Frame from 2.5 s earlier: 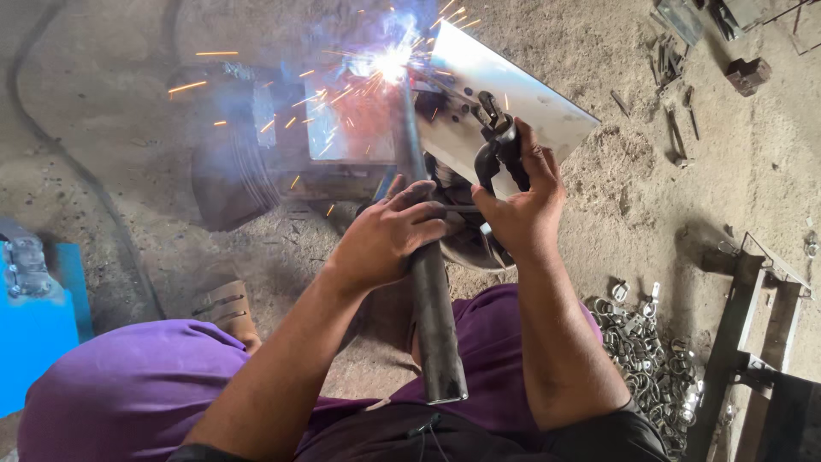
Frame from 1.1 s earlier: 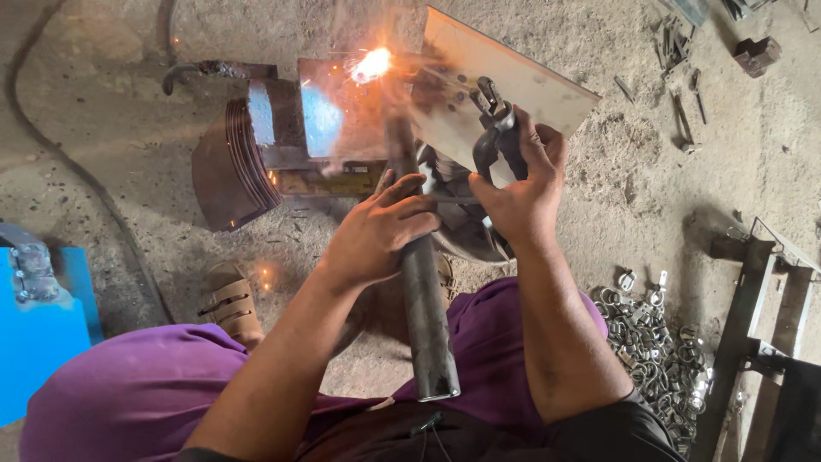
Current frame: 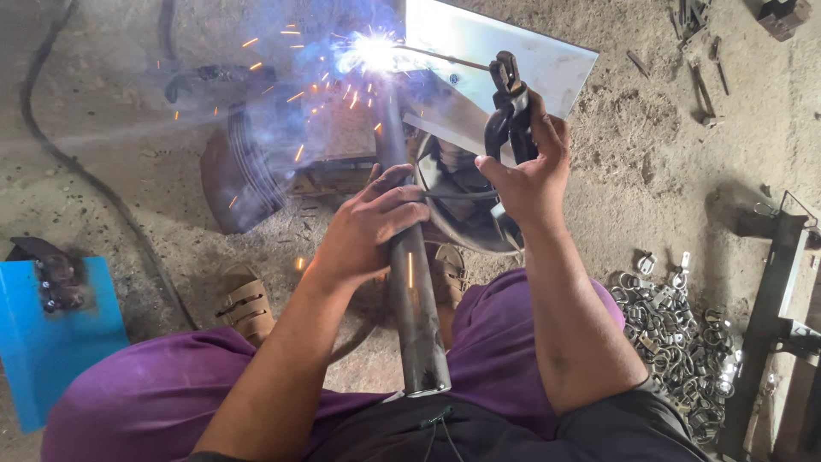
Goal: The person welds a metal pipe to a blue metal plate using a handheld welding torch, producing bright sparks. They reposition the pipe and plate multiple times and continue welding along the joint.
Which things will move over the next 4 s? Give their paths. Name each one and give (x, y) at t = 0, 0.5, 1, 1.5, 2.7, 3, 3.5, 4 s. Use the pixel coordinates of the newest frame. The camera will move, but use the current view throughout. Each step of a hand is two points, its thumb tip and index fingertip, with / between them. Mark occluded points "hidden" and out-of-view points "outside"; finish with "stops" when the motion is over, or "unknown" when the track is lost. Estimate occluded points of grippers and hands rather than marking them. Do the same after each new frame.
black welding electrode holder: (513, 113) (518, 115) (516, 115) (518, 117) (516, 112) (516, 111) (524, 108) (577, 121)
metal pipe with white plate: (393, 141) (389, 140) (386, 135) (385, 133) (381, 130) (384, 129) (381, 127) (373, 90)
left hand: (418, 240)/(425, 212) (417, 234)/(421, 210) (419, 236)/(419, 210) (420, 233)/(419, 208) (417, 232)/(419, 207) (418, 235)/(421, 206) (416, 227)/(419, 205) (420, 163)/(416, 151)
right hand: (483, 163)/(525, 93) (486, 162)/(528, 95) (484, 160)/(523, 97) (488, 165)/(525, 97) (482, 157)/(524, 93) (483, 156)/(531, 91) (487, 149)/(544, 89) (554, 136)/(570, 123)

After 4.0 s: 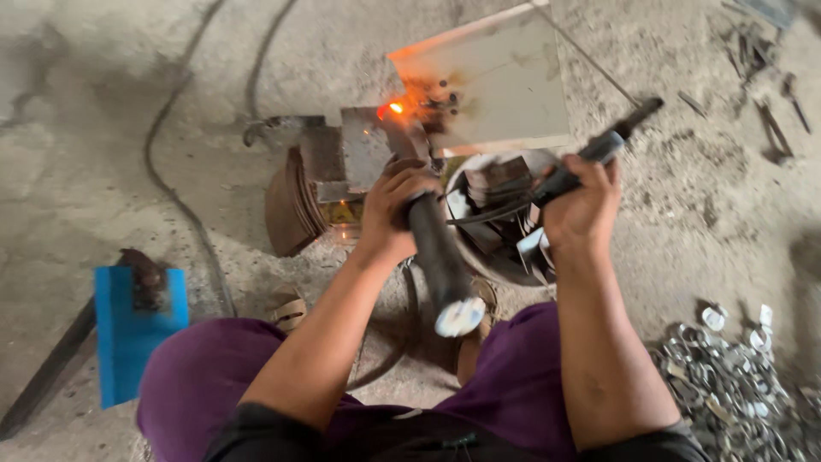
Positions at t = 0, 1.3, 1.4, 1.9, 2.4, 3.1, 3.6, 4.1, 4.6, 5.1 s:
black welding electrode holder: (595, 151) (588, 198) (560, 180) (535, 184) (533, 178) (550, 231) (538, 198) (483, 180) (461, 182) (464, 179)
metal pipe with white plate: (410, 148) (443, 27) stops
metal pipe with blue plate: (131, 318) (131, 318) (145, 347) (105, 359) (109, 367) (67, 442) (549, 222) (660, 177) (682, 169) (654, 165)
left hand: (442, 201)/(436, 190) (153, 270)/(141, 265) (134, 326)/(126, 324) (185, 343)/(121, 343) (232, 324)/(194, 321) (156, 209)/(125, 202) (389, 88)/(367, 59) (419, 109)/(406, 87) (439, 112)/(425, 81) (417, 128)/(419, 80)
right hand: (574, 167)/(590, 154) (608, 181)/(599, 184) (575, 162)/(569, 167) (540, 167)/(536, 163) (539, 163)/(535, 164) (558, 211)/(548, 211) (502, 198)/(518, 193) (452, 191)/(476, 183) (434, 188)/(458, 183) (434, 192)/(458, 186)

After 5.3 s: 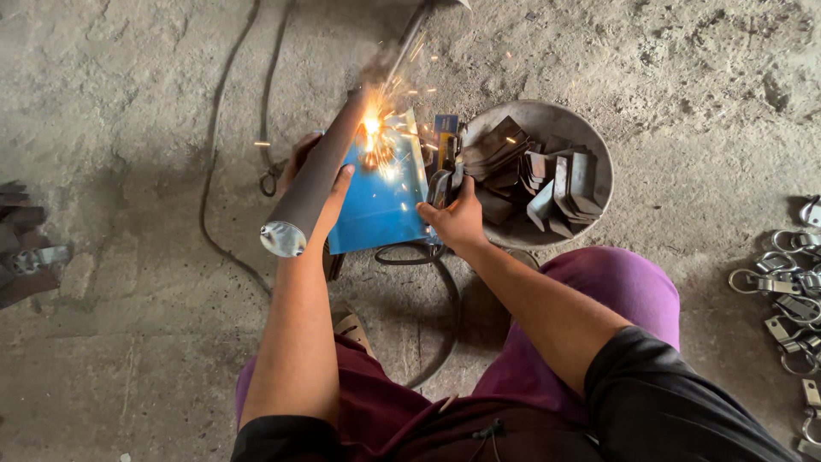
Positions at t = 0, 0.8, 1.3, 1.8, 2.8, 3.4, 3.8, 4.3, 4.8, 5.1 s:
black welding electrode holder: (446, 181) (449, 186) (446, 185) (444, 186) (445, 185) (453, 181) (405, 216) (379, 211) (384, 202) (390, 200)
metal pipe with blue plate: (372, 169) (370, 170) (370, 169) (368, 170) (371, 169) (376, 166) (378, 166) (342, 164) stops
left hand: (349, 168)/(321, 134) (345, 170)/(321, 138) (347, 176)/(322, 134) (339, 179)/(323, 140) (342, 177)/(340, 120) (357, 158)/(338, 130) (345, 161)/(329, 116) (236, 177)/(206, 150) (229, 181)/(203, 154) (230, 179)/(205, 154)
right hand: (421, 203)/(448, 186) (422, 205)/(448, 185) (419, 208)/(446, 188) (417, 210)/(442, 188) (418, 212)/(445, 187) (423, 208)/(455, 182) (411, 245)/(405, 192) (408, 228)/(369, 193) (408, 226)/(375, 182) (410, 227)/(385, 181)

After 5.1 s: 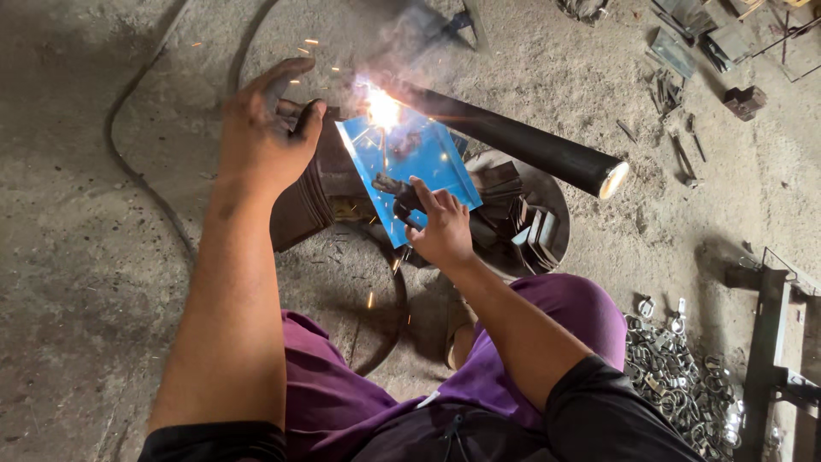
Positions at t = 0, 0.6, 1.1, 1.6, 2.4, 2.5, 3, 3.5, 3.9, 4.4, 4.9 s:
black welding electrode holder: (405, 196) (406, 197) (410, 198) (408, 199) (404, 202) (403, 202) (400, 203) (391, 206) (384, 208) (439, 209) (501, 194)
metal pipe with blue plate: (410, 146) (410, 146) (410, 146) (410, 146) (410, 146) (410, 146) (410, 146) (410, 146) (412, 162) (389, 167) (271, 80)
left hand: (320, 104)/(309, 61) (321, 100)/(311, 58) (329, 101)/(320, 58) (324, 105)/(315, 60) (322, 106)/(315, 64) (325, 105)/(317, 64) (334, 108)/(325, 67) (345, 110)/(343, 68) (405, 146)/(434, 97) (411, 133)/(426, 113) (243, 28)/(164, 5)
right hand: (410, 228)/(414, 179) (411, 230)/(414, 180) (415, 230)/(418, 180) (412, 232)/(413, 183) (408, 235)/(409, 187) (406, 236)/(408, 187) (404, 236)/(405, 188) (395, 240)/(398, 188) (390, 240)/(392, 190) (417, 227)/(448, 192) (461, 224)/(518, 180)

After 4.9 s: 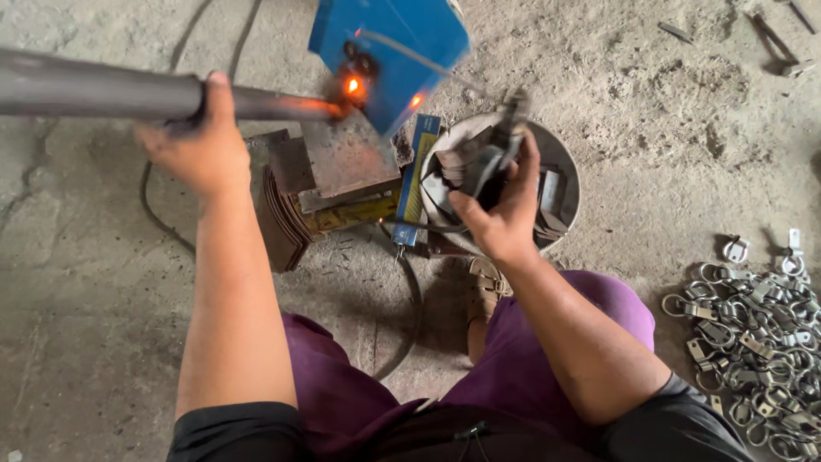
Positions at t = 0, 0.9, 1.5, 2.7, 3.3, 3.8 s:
black welding electrode holder: (498, 151) (429, 154) (429, 151) stops
metal pipe with blue plate: (276, 105) (258, 131) (253, 126) (246, 130) stops
left hand: (214, 75)/(158, 81) (210, 113)/(196, 112) (205, 113)/(186, 115) (191, 121)/(146, 133) (190, 123)/(165, 123) (186, 123)/(145, 131)
right hand: (457, 196)/(518, 129) (403, 188)/(440, 138) (402, 180)/(435, 137) (397, 180)/(429, 138) (394, 180)/(425, 140) (398, 181)/(436, 138)

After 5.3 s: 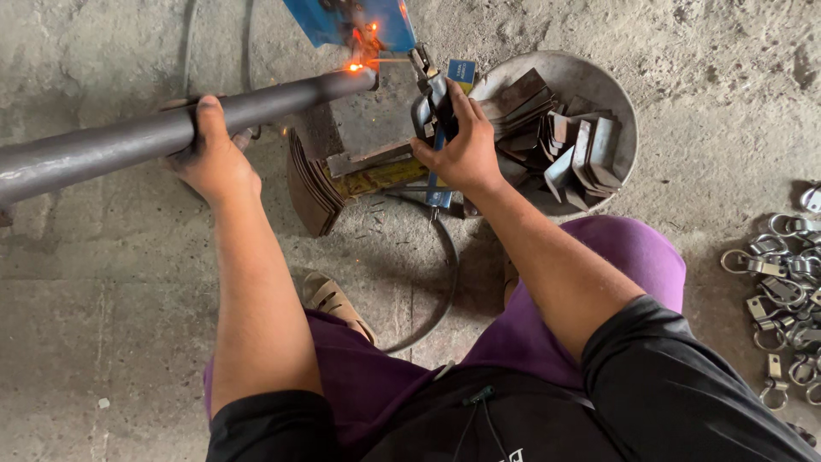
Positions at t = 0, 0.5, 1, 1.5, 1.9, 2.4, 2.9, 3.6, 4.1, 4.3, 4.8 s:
black welding electrode holder: (436, 103) (436, 101) (435, 99) (433, 107) (432, 109) (432, 116) (434, 120) (434, 126) (431, 127) stops
metal pipe with blue plate: (267, 105) (268, 101) (270, 100) (277, 100) (276, 99) (278, 97) (284, 91) (287, 90) (285, 87) (283, 86) (277, 89)
left hand: (210, 102)/(178, 104) (210, 95)/(186, 95) (211, 98)/(179, 109) (237, 97)/(208, 94) (234, 95)/(216, 95) (239, 85)/(221, 90) (251, 77)/(231, 84) (254, 74)/(232, 80) (251, 70)/(232, 76) (247, 70)/(225, 75) (225, 71)/(204, 81)
right hand: (417, 142)/(451, 77) (416, 143)/(449, 78) (415, 141)/(447, 73) (413, 143)/(444, 74) (417, 146)/(445, 81) (416, 152)/(442, 87) (417, 153)/(440, 98) (418, 160)/(447, 104) (416, 166)/(443, 113) stops

